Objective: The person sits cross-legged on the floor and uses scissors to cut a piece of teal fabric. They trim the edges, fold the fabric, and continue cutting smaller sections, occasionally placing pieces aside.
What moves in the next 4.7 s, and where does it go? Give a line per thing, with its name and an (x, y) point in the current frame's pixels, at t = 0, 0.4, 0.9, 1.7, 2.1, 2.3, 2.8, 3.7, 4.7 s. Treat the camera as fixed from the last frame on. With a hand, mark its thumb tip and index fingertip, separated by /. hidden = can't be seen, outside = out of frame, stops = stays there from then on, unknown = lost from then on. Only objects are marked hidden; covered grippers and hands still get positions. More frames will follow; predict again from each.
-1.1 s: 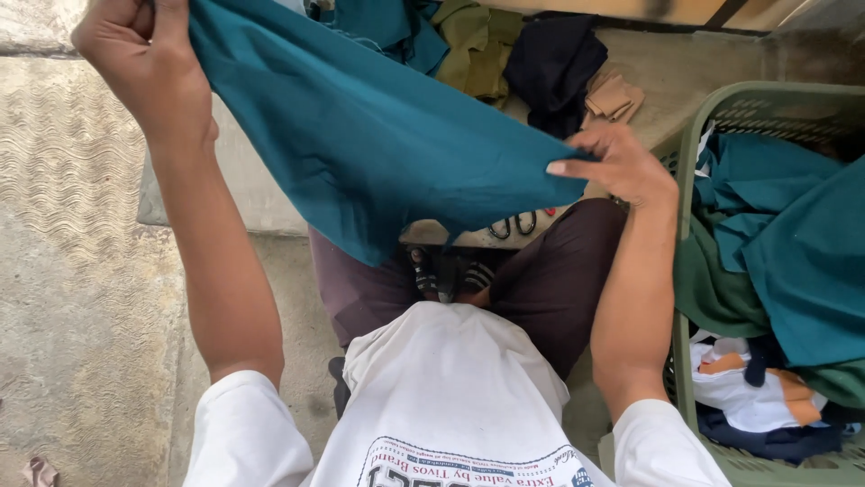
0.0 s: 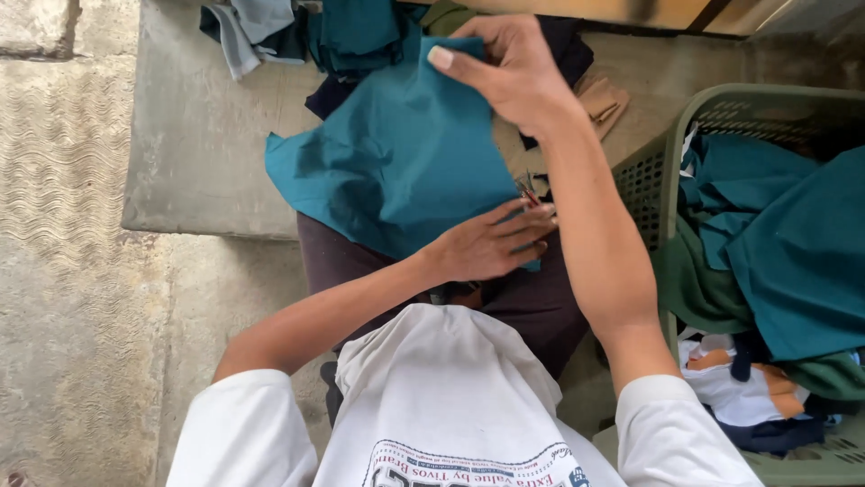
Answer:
teal fabric piece: (399, 160) (382, 169) (369, 165) (354, 181) (351, 183) (351, 183) (355, 180) (360, 178) (361, 177)
black-handled scissors: (500, 208) (500, 208) (500, 208) (500, 208) (494, 195) (495, 195) (504, 201) (480, 220) (481, 215)
left hand: (522, 250)/(537, 242) (507, 212)/(531, 193) (495, 166)/(481, 162) (452, 153)/(457, 160) (449, 148)/(453, 142) (446, 147)/(455, 141) (444, 143)/(454, 136) (468, 159)/(476, 147) (472, 162)/(478, 149)
right hand: (438, 59)/(452, 78) (381, 86)/(393, 103) (405, 85)/(407, 95) (481, 146)/(477, 153) (490, 211)/(505, 202) (490, 219)/(513, 198) (487, 206)/(492, 215) (469, 233)/(469, 235) (471, 225)/(470, 229)

